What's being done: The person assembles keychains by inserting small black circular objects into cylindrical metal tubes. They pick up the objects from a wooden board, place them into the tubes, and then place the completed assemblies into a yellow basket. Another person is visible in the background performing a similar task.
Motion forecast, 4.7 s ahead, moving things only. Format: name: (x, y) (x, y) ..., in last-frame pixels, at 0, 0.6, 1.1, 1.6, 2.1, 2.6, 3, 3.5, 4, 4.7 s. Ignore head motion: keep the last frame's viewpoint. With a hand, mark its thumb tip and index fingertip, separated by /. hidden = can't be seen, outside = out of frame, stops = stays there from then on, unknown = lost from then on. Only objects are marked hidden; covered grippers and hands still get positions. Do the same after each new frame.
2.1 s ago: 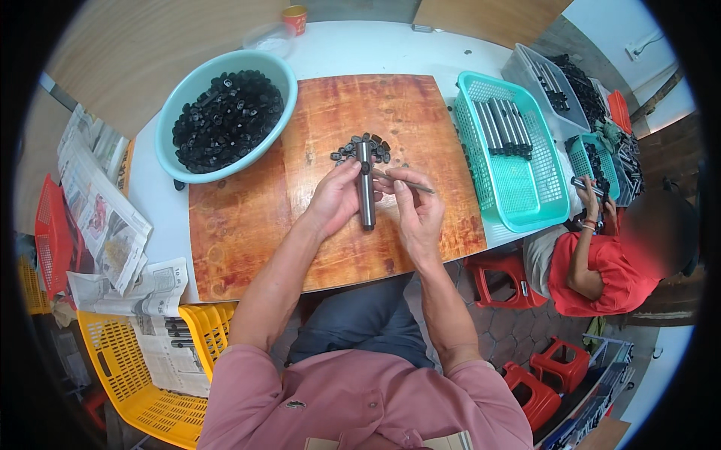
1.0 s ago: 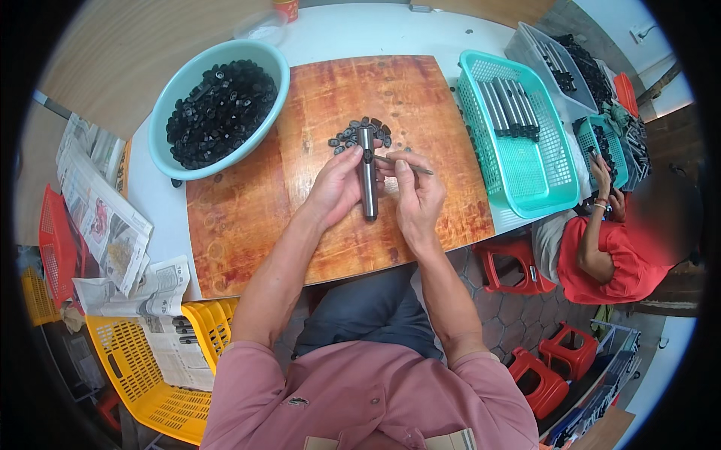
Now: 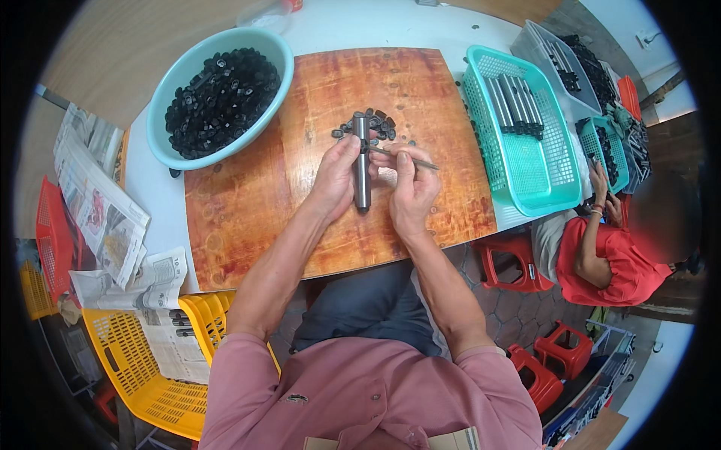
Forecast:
metal tube with black end: (362, 164) (363, 163) (363, 160) (362, 163) (368, 164) (371, 168) (372, 170) (370, 179) (369, 182) (384, 183)
thin metal pick tool: (406, 157) (410, 154) (463, 164) (464, 176) stops
small black oval button: (412, 143) (412, 143) (412, 143) (412, 144) (412, 140) (375, 153) hidden hidden hidden hidden
left hand: (353, 137)/(373, 135) (354, 132)/(376, 131) (350, 130)/(375, 126) (354, 134)/(373, 130) (361, 136)/(379, 131) (364, 140)/(379, 130) (372, 141)/(386, 134) (373, 149)/(389, 157) (376, 152)/(391, 170) (391, 167)/(401, 177)
right hand: (402, 153)/(393, 149) (403, 148)/(392, 146) (462, 164)/(469, 163) (414, 152)/(419, 138) (413, 149)/(418, 137) (381, 161)/(384, 146) (383, 159)/(385, 146) (386, 145)/(391, 128) (392, 145)/(395, 126) (413, 158)/(421, 132)

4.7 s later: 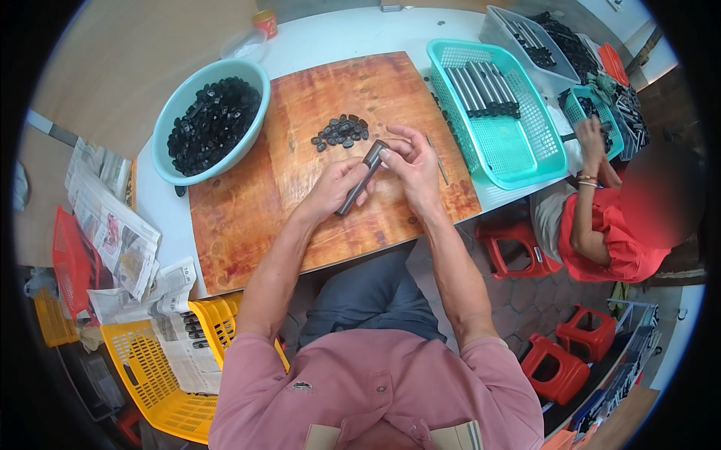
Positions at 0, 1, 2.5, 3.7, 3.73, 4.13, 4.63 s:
metal tube with black end: (362, 179) (334, 192) (336, 200) (337, 195) (338, 194) (331, 172) (335, 210)
left hand: (365, 163)/(378, 172) (335, 205)/(332, 185) (349, 205)/(343, 192) (347, 202)/(340, 188) (347, 202)/(341, 186) (341, 178)/(335, 164) (333, 180)/(351, 188)
right hand: (382, 151)/(389, 128) (360, 184)/(353, 172) (337, 157)/(344, 157) (344, 151)/(351, 154) (344, 149)/(351, 153) (363, 133)/(362, 143) (357, 136)/(357, 147)

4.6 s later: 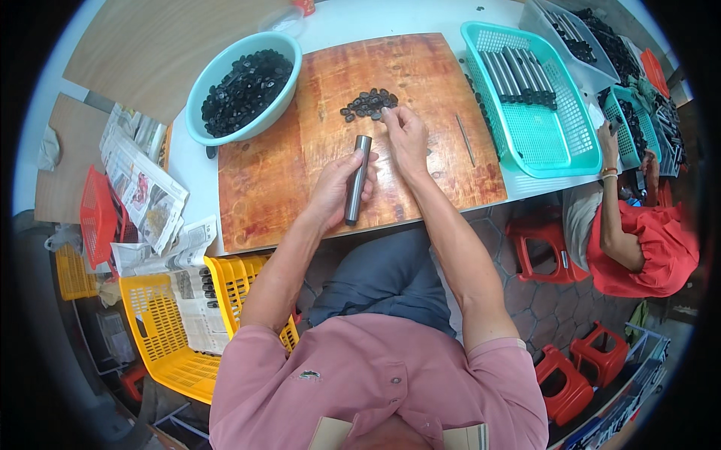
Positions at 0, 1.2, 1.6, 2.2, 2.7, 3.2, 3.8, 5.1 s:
left hand: (357, 149)/(376, 160) (364, 153)/(379, 164) (354, 153)/(371, 164) (360, 164)/(368, 158) (365, 176)/(369, 151) (371, 185)/(376, 164) stops
right hand: (386, 110)/(386, 121) (381, 113)/(384, 124) (379, 113)/(383, 124) (381, 113)/(382, 123) (382, 149)/(381, 148) (392, 166)/(389, 158) (371, 141)/(380, 141) (374, 139)/(387, 128)

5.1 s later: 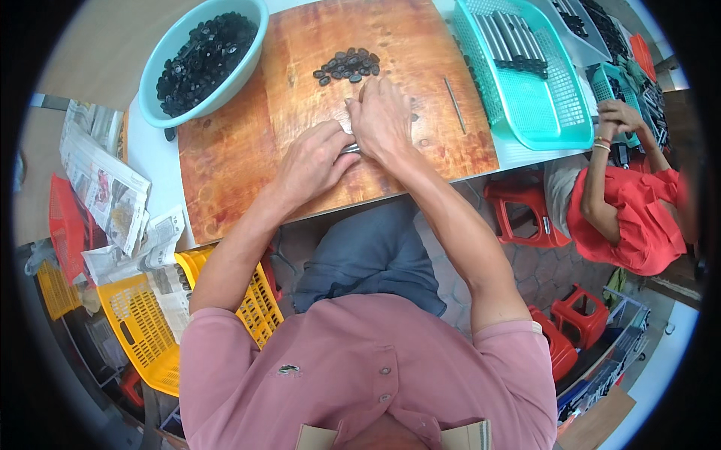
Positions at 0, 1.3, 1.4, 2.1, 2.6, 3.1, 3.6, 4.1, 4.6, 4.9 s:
metal tube with black end: (347, 150) (341, 127) (341, 128) (332, 122) (334, 122) (337, 125) (331, 134) (329, 137) (340, 142) (346, 124)
small black oval button: hidden hidden hidden (370, 117) (372, 115) (335, 109) (339, 113) (342, 117) (346, 120) hidden
left hand: (354, 157)/(352, 141) (336, 117)/(332, 92) (340, 120)/(333, 91) (320, 108)/(332, 92) (323, 108)/(334, 93) (326, 110)/(337, 89) (326, 109)/(341, 101) (321, 109)/(347, 107) (343, 121)/(358, 114) (351, 135)/(354, 110)
right hand: (353, 103)/(366, 90) (349, 110)/(351, 102) (349, 109)/(349, 103) (382, 117)/(384, 105) (372, 118)/(379, 107) (342, 118)/(340, 102) (339, 125)/(337, 106) (364, 120)/(371, 102) (369, 110)/(374, 99) (375, 105)/(372, 99)

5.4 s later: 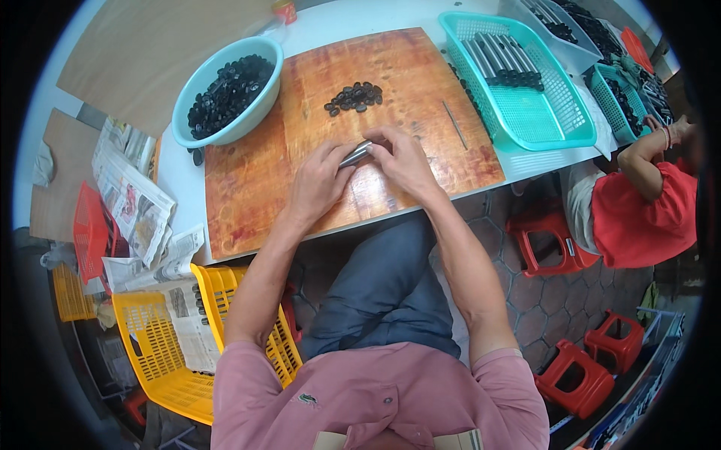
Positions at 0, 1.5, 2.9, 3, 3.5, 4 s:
metal tube with black end: (348, 159) (348, 163) (230, 320) stops
left hand: (352, 169)/(355, 145) (356, 167)/(349, 153) (218, 319)/(220, 323) (218, 319)/(217, 324) (224, 321)/(214, 326) (224, 320)/(221, 324)
right hand: (372, 147)/(370, 136) (355, 113)/(364, 117) (381, 103)/(388, 107) (379, 104)/(386, 108) (376, 107)/(383, 112) (376, 109)/(382, 113)

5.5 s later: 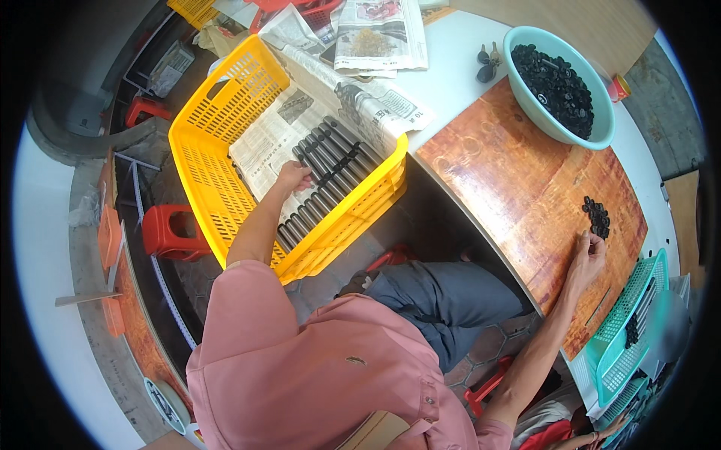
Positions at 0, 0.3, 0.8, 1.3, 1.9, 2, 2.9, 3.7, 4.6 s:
metal tube with black end: hidden hidden hidden (651, 333) (648, 326) (644, 323) (667, 299) (598, 220) (594, 207)
left hand: (310, 169)/(305, 167) (309, 168)/(307, 170) (306, 169)/(302, 180) (266, 109)/(263, 118) (531, 180)/(554, 177) (536, 208)/(554, 202) (547, 215)/(553, 205) (598, 219)/(601, 208) (594, 192)/(600, 197)
right hand: (587, 232)/(585, 237) (587, 232)/(585, 236) (584, 235)/(582, 239) (579, 231)/(579, 235) (646, 304)/(651, 304) (639, 310)/(643, 311) (655, 311)/(651, 310) (580, 259)/(577, 260) (586, 234)/(593, 233)

